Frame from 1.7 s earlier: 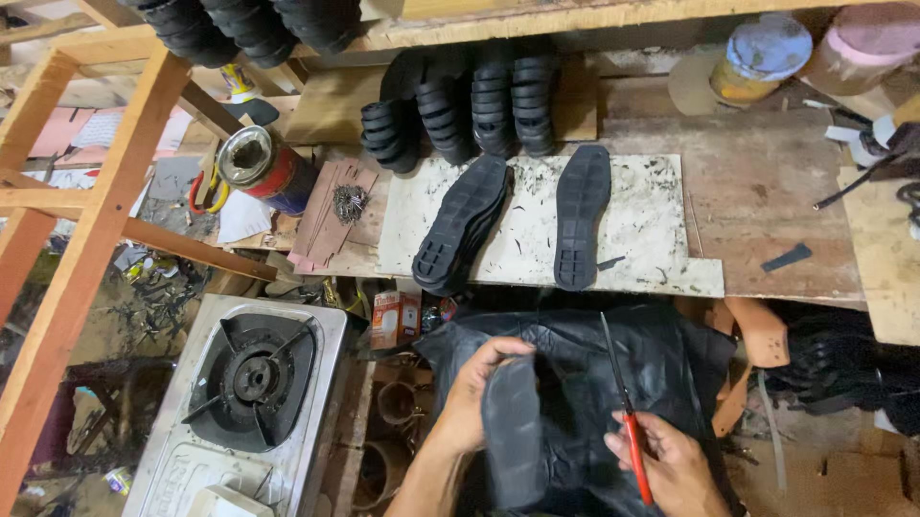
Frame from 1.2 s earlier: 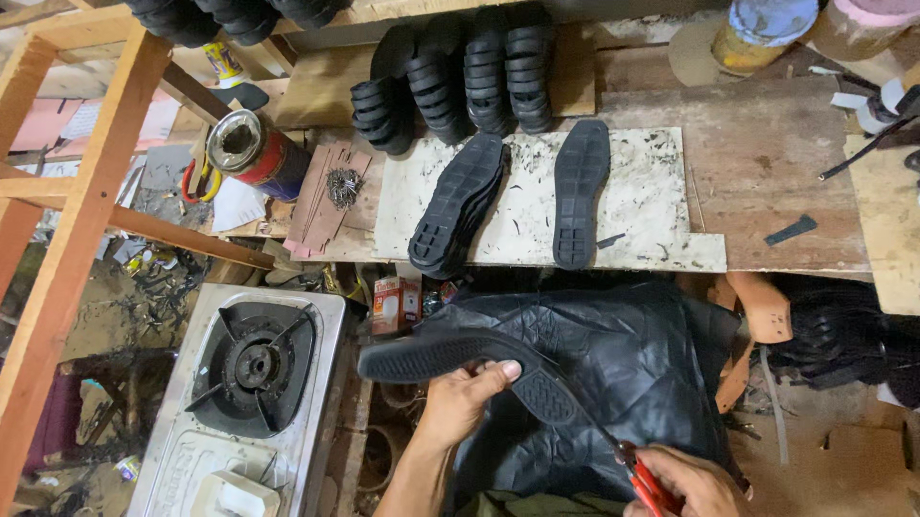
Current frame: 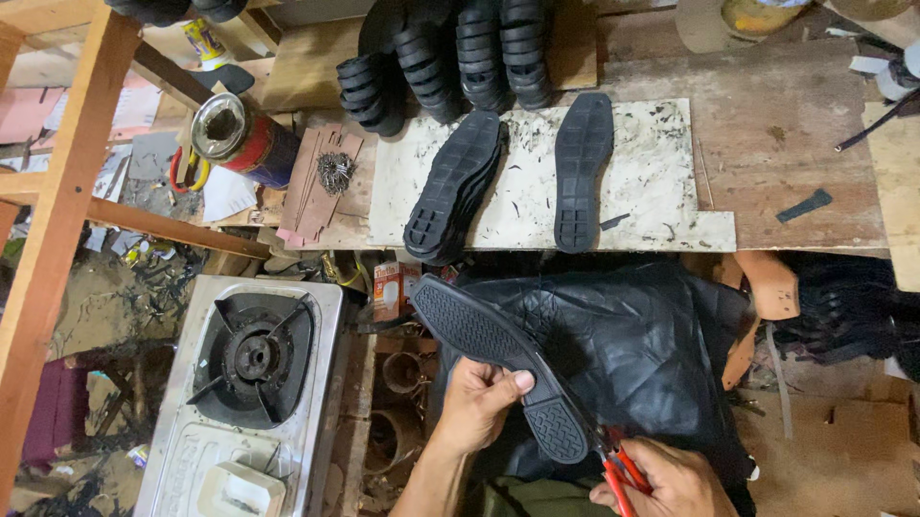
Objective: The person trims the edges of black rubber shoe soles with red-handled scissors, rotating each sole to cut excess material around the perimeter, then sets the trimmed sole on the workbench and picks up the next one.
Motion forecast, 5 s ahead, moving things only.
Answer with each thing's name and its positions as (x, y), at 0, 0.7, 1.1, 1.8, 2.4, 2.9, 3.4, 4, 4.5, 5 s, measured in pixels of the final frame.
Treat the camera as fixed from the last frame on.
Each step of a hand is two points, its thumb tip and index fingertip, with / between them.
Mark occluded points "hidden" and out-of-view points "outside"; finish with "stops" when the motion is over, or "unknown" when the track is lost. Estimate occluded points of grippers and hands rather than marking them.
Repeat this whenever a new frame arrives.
red-handled scissors: (602, 444) (602, 433) (605, 430) (621, 439) (599, 407) (606, 421) (603, 417) (604, 415) (618, 423) (621, 428)
black rubber shoe sole: (506, 363) (529, 379) (529, 381) (542, 375) (536, 375) (529, 393) (534, 396) (525, 392) (509, 398) (510, 403)
left hand: (528, 377)/(527, 355) (544, 395)/(547, 372) (544, 398)/(546, 378) (538, 381)/(535, 347) (522, 368)/(514, 330) (516, 379)/(512, 338) (519, 385)/(526, 354) (507, 375)/(517, 342) (502, 396)/(506, 382) (505, 402)/(510, 388)
right hand: (599, 486)/(612, 461) (604, 469)/(606, 416) (609, 474)/(605, 413) (607, 476)/(616, 444) (582, 449)/(601, 389) (601, 477)/(609, 408) (595, 472)/(607, 409) (603, 473)/(609, 422) (630, 482)/(627, 435) (628, 495)/(629, 430)

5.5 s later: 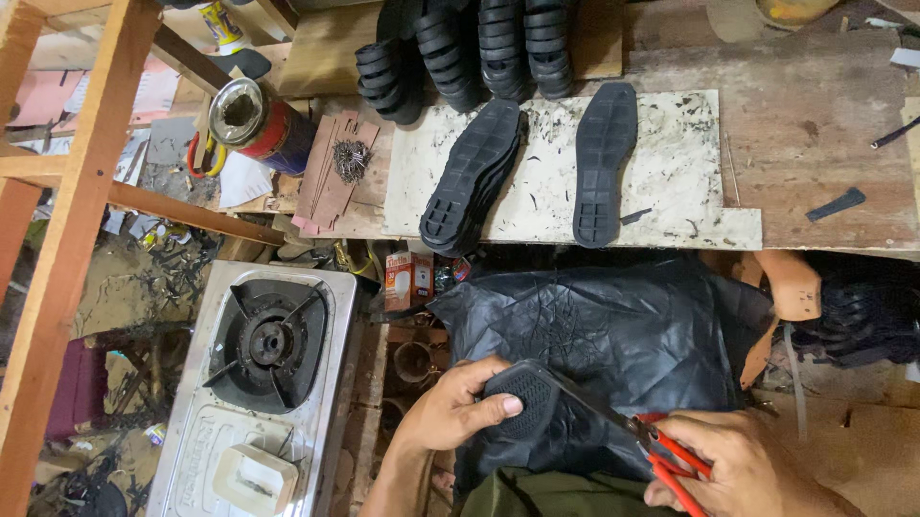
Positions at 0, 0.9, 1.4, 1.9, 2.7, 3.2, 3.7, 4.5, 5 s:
red-handled scissors: (641, 432) (640, 432) (645, 435) (621, 416) (633, 410) (627, 431) (627, 439) (617, 431) (629, 444)
black rubber shoe sole: (523, 402) (528, 407) (523, 421) (561, 449) (469, 352) (458, 346) (459, 350) (479, 361) (492, 373)
left hand: (517, 404)/(523, 392) (523, 408)/(531, 396) (513, 426)/(520, 410) (553, 461)/(574, 437) (496, 366)/(482, 324) (481, 368)/(467, 333) (479, 371)/(466, 336) (496, 388)/(489, 350) (502, 401)/(502, 370)
right hand: (653, 480)/(641, 430) (649, 496)/(639, 435) (661, 502)/(657, 439) (622, 484)/(621, 434) (618, 466)/(636, 413) (626, 496)/(636, 420) (631, 502)/(632, 435) (619, 492)/(624, 416) (640, 501)/(638, 461)

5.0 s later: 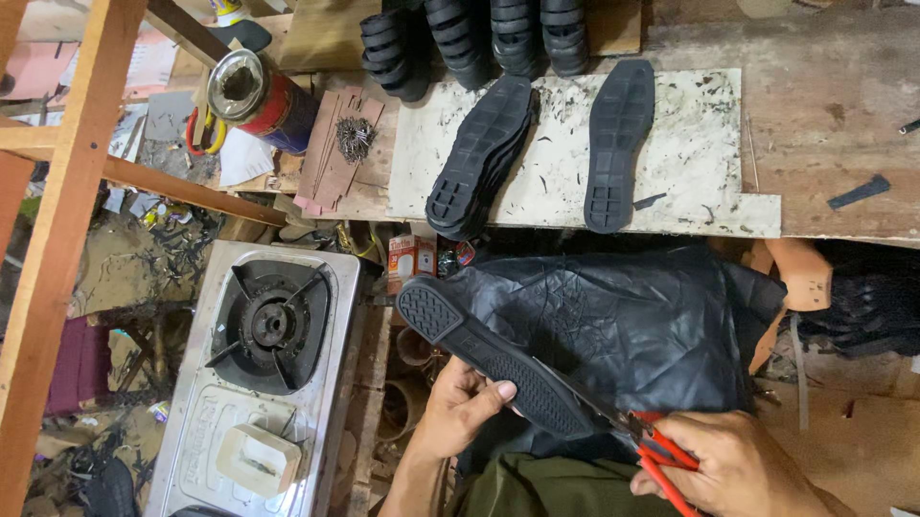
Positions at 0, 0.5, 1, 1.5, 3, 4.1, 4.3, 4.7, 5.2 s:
red-handled scissors: (632, 431) (627, 429) (616, 433) (620, 435) (591, 408) (606, 383) (599, 371) (600, 374) (640, 412)
black rubber shoe sole: (496, 359) (517, 362) (524, 374) (545, 387) (546, 404) (531, 368) (545, 385) (545, 381) (527, 379)
left hand: (507, 387)/(507, 356) (515, 402)/(522, 355) (521, 371)/(512, 336) (542, 380)/(537, 335) (535, 369)/(525, 323) (509, 346)/(520, 326) (524, 351)/(532, 331) (525, 359)/(533, 336) (508, 380)/(522, 350)
right hand: (642, 488)/(641, 448) (627, 476)/(636, 451) (619, 481)/(618, 443) (614, 467)/(611, 445) (582, 447)/(589, 389) (603, 418)/(609, 401) (590, 418)/(605, 354) (585, 432)/(605, 358) (648, 478)/(654, 424)

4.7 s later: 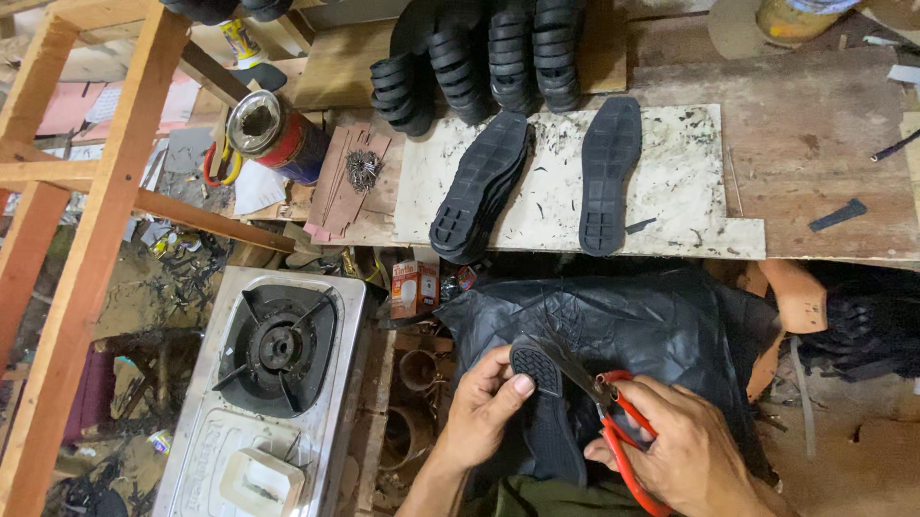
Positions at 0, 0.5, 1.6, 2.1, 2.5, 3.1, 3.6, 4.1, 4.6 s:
red-handled scissors: (601, 393) (642, 433) (653, 438) (625, 395) (608, 390) (657, 390) (633, 388) stops
black rubber shoe sole: (546, 402) (528, 398) (531, 413) (511, 401) (545, 413) (513, 310) (602, 169) (605, 164) (609, 172)
left hand: (527, 380)/(534, 357) (510, 399)/(523, 370) (512, 413)/(528, 375) (473, 344)/(532, 333) (501, 367)/(561, 381) (523, 328)/(487, 266) (610, 231)/(582, 199) (615, 236)/(590, 206) (488, 212)/(460, 198)
right hand: (587, 452)/(604, 377) (653, 501)/(657, 446) (676, 499)/(683, 459) (618, 448)/(639, 387) (598, 437)/(621, 378) (641, 415)/(665, 401) (625, 425)/(649, 398) (627, 422)/(652, 389) (624, 422)/(646, 387)

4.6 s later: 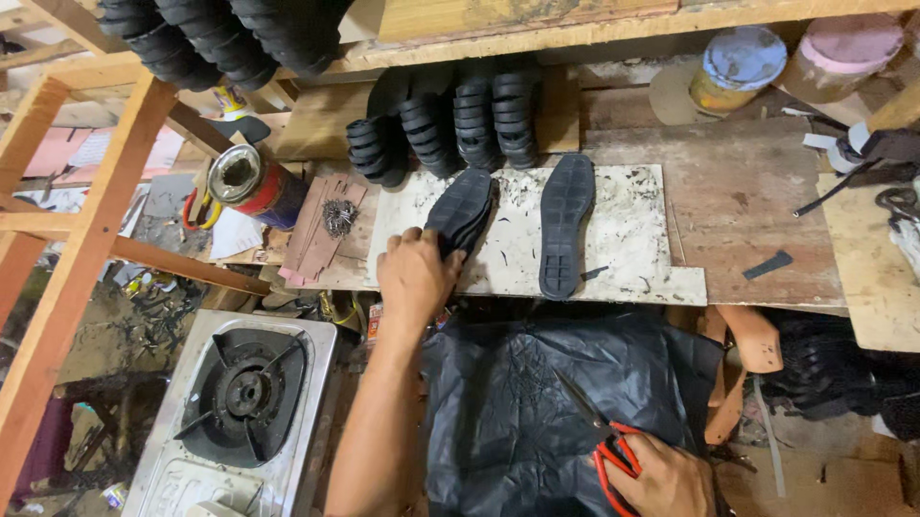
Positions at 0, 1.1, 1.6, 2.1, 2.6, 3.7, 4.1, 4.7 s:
red-handled scissors: (604, 428) (606, 468) (595, 489) (590, 489) (583, 492) (583, 485) (593, 494) (565, 461)
black rubber shoe sole: (454, 218) (440, 354) (451, 382) (479, 398) (479, 407) (508, 439) (512, 425) (510, 440)
left hand: (458, 257)/(432, 244) (480, 391)/(473, 358) (487, 427)/(480, 393) (505, 449)/(499, 406) (494, 431)/(491, 406) (524, 455)/(510, 434) (502, 434)/(496, 395) (500, 436)/(495, 399)
right hand: (594, 465)/(614, 429) outside/(609, 460) outside/(595, 492) outside/(605, 513) outside/(588, 478) outside/(583, 488) outside/(592, 514) (549, 508)/(567, 445)

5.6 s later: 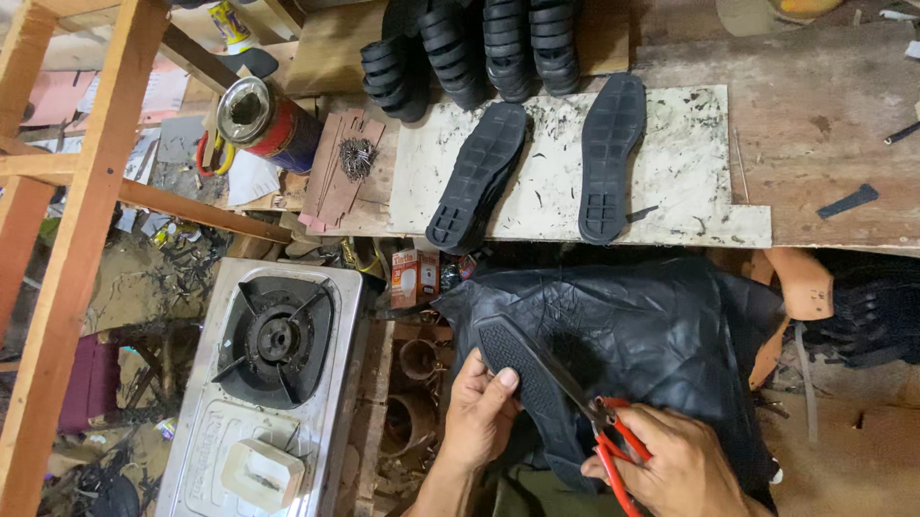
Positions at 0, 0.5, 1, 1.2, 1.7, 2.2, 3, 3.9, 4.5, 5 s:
red-handled scissors: (597, 415) (598, 406) (616, 410) (609, 407) (630, 432) (632, 438) (649, 428) (637, 398) (616, 420) (619, 426)
black rubber shoe sole: (539, 398) (547, 402) (518, 389) (518, 396) (521, 408) (525, 417) (530, 419) (480, 342) (454, 345) (452, 348)
left hand: (509, 374)/(513, 348) (524, 386)/(530, 365) (502, 375)/(512, 363) (507, 384)/(517, 374) (507, 403)/(516, 394) (513, 411)/(524, 404) (519, 415)/(533, 402) (513, 372)/(508, 342) (483, 373)/(473, 339) (488, 377)/(476, 342)
right hand: (586, 470)/(605, 401) (586, 463)/(602, 397) (610, 467)/(618, 404) (614, 472)/(616, 391) (639, 501)/(640, 441) (643, 509)/(638, 441) (655, 497)/(661, 444) (613, 448)/(619, 400) (611, 486)/(622, 408) (620, 492)/(628, 416)

